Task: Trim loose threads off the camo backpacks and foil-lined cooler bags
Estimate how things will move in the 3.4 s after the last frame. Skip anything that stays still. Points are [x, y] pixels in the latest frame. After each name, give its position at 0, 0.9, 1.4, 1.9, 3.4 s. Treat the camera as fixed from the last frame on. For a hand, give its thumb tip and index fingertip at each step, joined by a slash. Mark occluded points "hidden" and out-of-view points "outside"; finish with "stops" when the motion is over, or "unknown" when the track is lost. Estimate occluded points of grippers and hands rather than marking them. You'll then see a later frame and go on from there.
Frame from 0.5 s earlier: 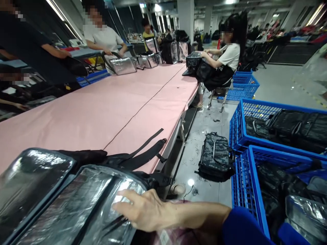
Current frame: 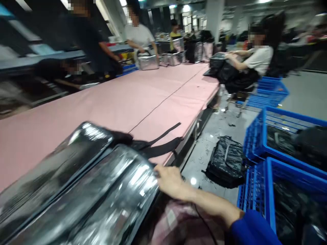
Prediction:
camo foil-lined cooler backpack: [92, 194] [102, 197] [103, 194] [103, 193] [101, 200]
small black thread snips: [140, 195] [130, 202] [134, 213] [134, 211] [140, 208]
right hand: [159, 176]/[156, 171] [130, 208]/[131, 193] [136, 215]/[134, 208] [133, 214]/[133, 210] [136, 219]/[138, 209]

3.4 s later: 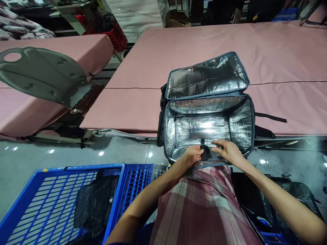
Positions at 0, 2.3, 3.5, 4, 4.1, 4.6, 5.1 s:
camo foil-lined cooler backpack: [208, 117] [209, 117] [196, 124] [197, 129] stops
small black thread snips: [217, 145] [211, 151] [249, 163] [252, 170] [252, 170] [256, 167] [251, 160]
left hand: [207, 149]/[206, 148] [208, 153]/[212, 152] unknown
right hand: [213, 147]/[213, 143] [208, 151]/[207, 150] [239, 164]/[248, 170] [242, 171]/[246, 176] [242, 171]/[244, 175] [257, 169]/[258, 166] [261, 165]/[254, 168]

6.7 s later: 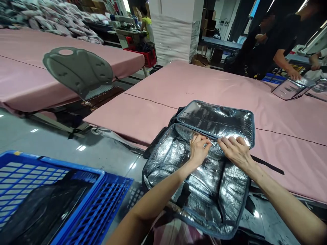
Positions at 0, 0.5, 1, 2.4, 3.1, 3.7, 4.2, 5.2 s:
camo foil-lined cooler backpack: [202, 167] [203, 166] [204, 166] [205, 166] [205, 166] [201, 166] [195, 162] [201, 152]
small black thread snips: [217, 140] [222, 141] [222, 140] [218, 139] [218, 138] [225, 140] [226, 140] hidden
left hand: [210, 144]/[211, 145] [215, 137]/[215, 138] [213, 134]/[211, 139] [213, 135]/[214, 138] [212, 135]/[213, 139] [215, 134]/[214, 135] [219, 139]/[217, 139] unknown
right hand: [224, 143]/[219, 141] [233, 142]/[225, 140] [232, 143]/[225, 141] [225, 141]/[222, 142] [222, 137]/[221, 136] [234, 139]/[229, 138] [231, 138]/[228, 139] unknown

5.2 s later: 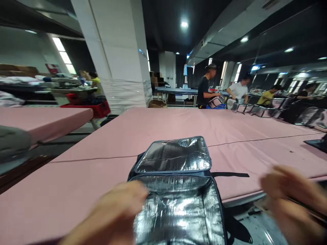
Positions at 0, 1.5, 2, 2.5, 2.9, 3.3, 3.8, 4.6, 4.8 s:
camo foil-lined cooler backpack: [176, 194] [176, 194] [177, 217] [179, 214] [183, 212] [183, 207] [185, 207] [183, 211] [183, 214]
small black thread snips: hidden hidden [199, 174] [187, 171] [185, 171] [170, 170] [169, 171] [184, 187] [184, 188]

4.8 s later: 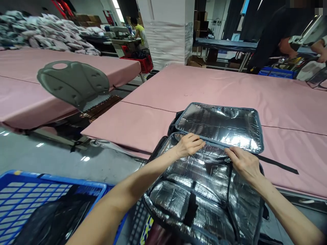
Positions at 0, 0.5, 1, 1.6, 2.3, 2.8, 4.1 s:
small black thread snips: [223, 159] [222, 163] [223, 163] [245, 155] [241, 154] [231, 150] [214, 144]
left hand: [202, 145]/[204, 147] [219, 150]/[219, 154] [222, 148]/[219, 150] [219, 146]/[218, 148] [217, 146]/[217, 148] [214, 145]/[216, 146] [205, 143]/[202, 144]
right hand: [236, 153]/[226, 151] [233, 153]/[227, 152] [230, 155]/[229, 157] [242, 151]/[237, 147] [236, 150]/[236, 151] [228, 148]/[229, 148] [217, 146]/[217, 145]

